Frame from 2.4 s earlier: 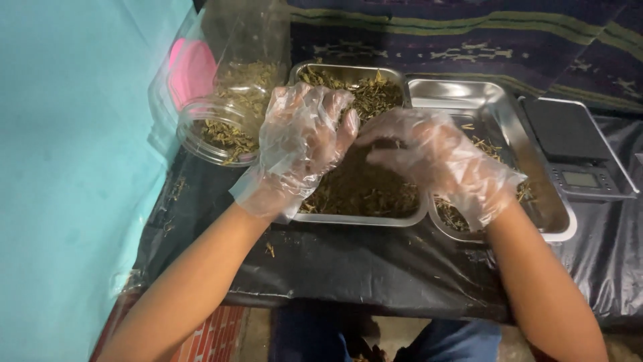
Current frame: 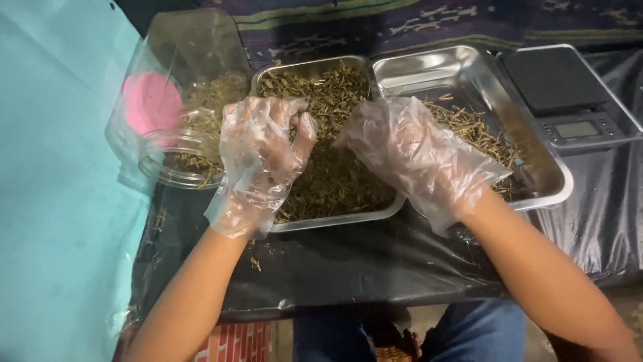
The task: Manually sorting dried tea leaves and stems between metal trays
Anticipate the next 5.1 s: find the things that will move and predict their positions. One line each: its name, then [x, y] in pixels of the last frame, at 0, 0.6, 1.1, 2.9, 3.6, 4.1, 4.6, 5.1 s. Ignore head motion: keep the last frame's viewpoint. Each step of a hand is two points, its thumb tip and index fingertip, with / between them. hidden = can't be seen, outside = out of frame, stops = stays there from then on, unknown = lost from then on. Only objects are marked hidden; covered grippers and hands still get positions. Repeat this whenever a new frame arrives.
left hand: [299, 114]/[294, 110] [314, 113]/[303, 111] [311, 115]/[307, 107] [301, 118]/[304, 120] [313, 123]/[310, 127] [309, 117]/[303, 120] [311, 114]/[301, 116] [313, 117]/[308, 113]
right hand: [345, 135]/[358, 116] [372, 121]/[361, 119] [353, 153]/[351, 150] [335, 110]/[332, 134] [347, 136]/[338, 136] [355, 142]/[356, 144] [391, 127]/[390, 116] [323, 166]/[317, 139]

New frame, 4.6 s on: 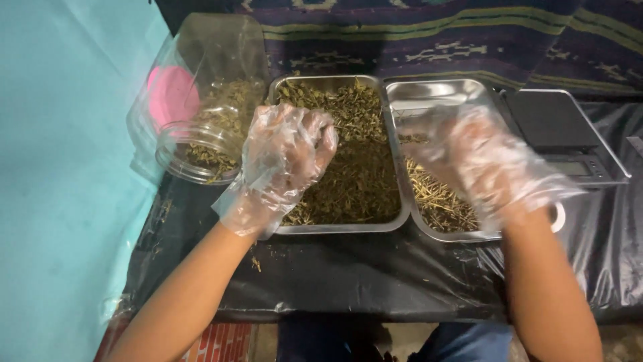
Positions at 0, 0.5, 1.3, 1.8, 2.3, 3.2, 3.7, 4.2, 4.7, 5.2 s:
pile of dried green tea leaves: [347, 156] [347, 156] [347, 156] [347, 156] [347, 156] [329, 161] [328, 168] [336, 166] stops
left hand: [328, 127]/[318, 128] [328, 130]/[324, 125] [320, 122]/[321, 112] [326, 123]/[321, 124] [326, 122]/[317, 115] [321, 123]/[313, 119] [306, 118]/[321, 110] [314, 118]/[313, 114] [320, 122]/[314, 115] [330, 137]/[331, 130]
right hand: [401, 147]/[400, 137] [334, 177]/[330, 151] [360, 155]/[364, 153] [385, 152]/[381, 153] [380, 146]/[373, 138] [339, 118]/[309, 101] [345, 133]/[334, 126] [358, 176]/[358, 149] [345, 171]/[342, 145] [343, 149]/[344, 147]

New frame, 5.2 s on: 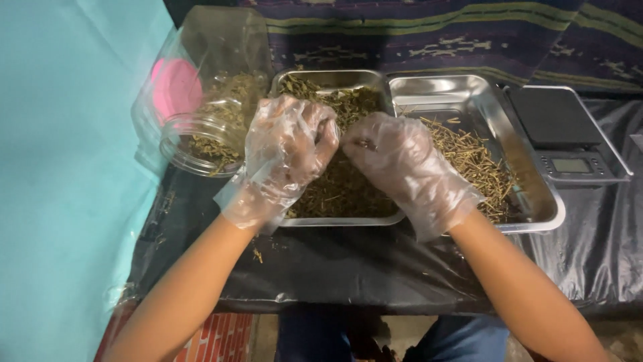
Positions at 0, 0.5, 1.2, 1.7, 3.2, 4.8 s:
pile of light brown tea stems: [470, 166] [470, 166] [470, 166] [470, 166] [470, 166] [450, 172]
left hand: [332, 129]/[332, 123] [342, 128]/[343, 135] [240, 152]/[214, 163] [312, 166]/[304, 153] [253, 187]/[254, 187] [337, 126]/[336, 136]
right hand: [345, 142]/[346, 140] [356, 135]/[362, 125] [360, 127]/[361, 129] [351, 136]/[352, 135] [371, 149]/[369, 149] [491, 142]/[484, 132]

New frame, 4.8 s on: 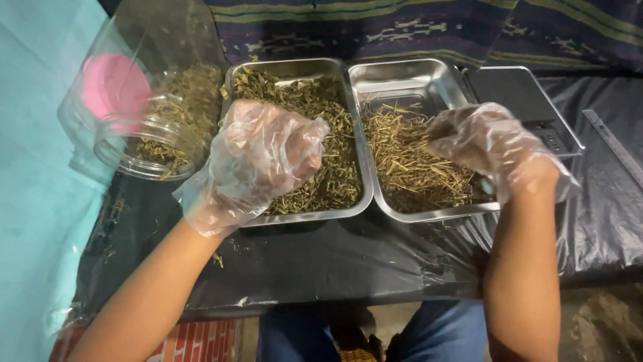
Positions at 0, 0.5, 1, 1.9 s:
pile of light brown tea stems: [414, 161] [417, 160] [410, 163] [396, 153]
left hand: [288, 120]/[290, 131] [297, 159]/[264, 156] [293, 120]/[308, 142] [290, 125]/[286, 155]
right hand: [450, 128]/[444, 119] [440, 138]/[437, 134] [443, 110]/[428, 116] [444, 77]/[411, 136]

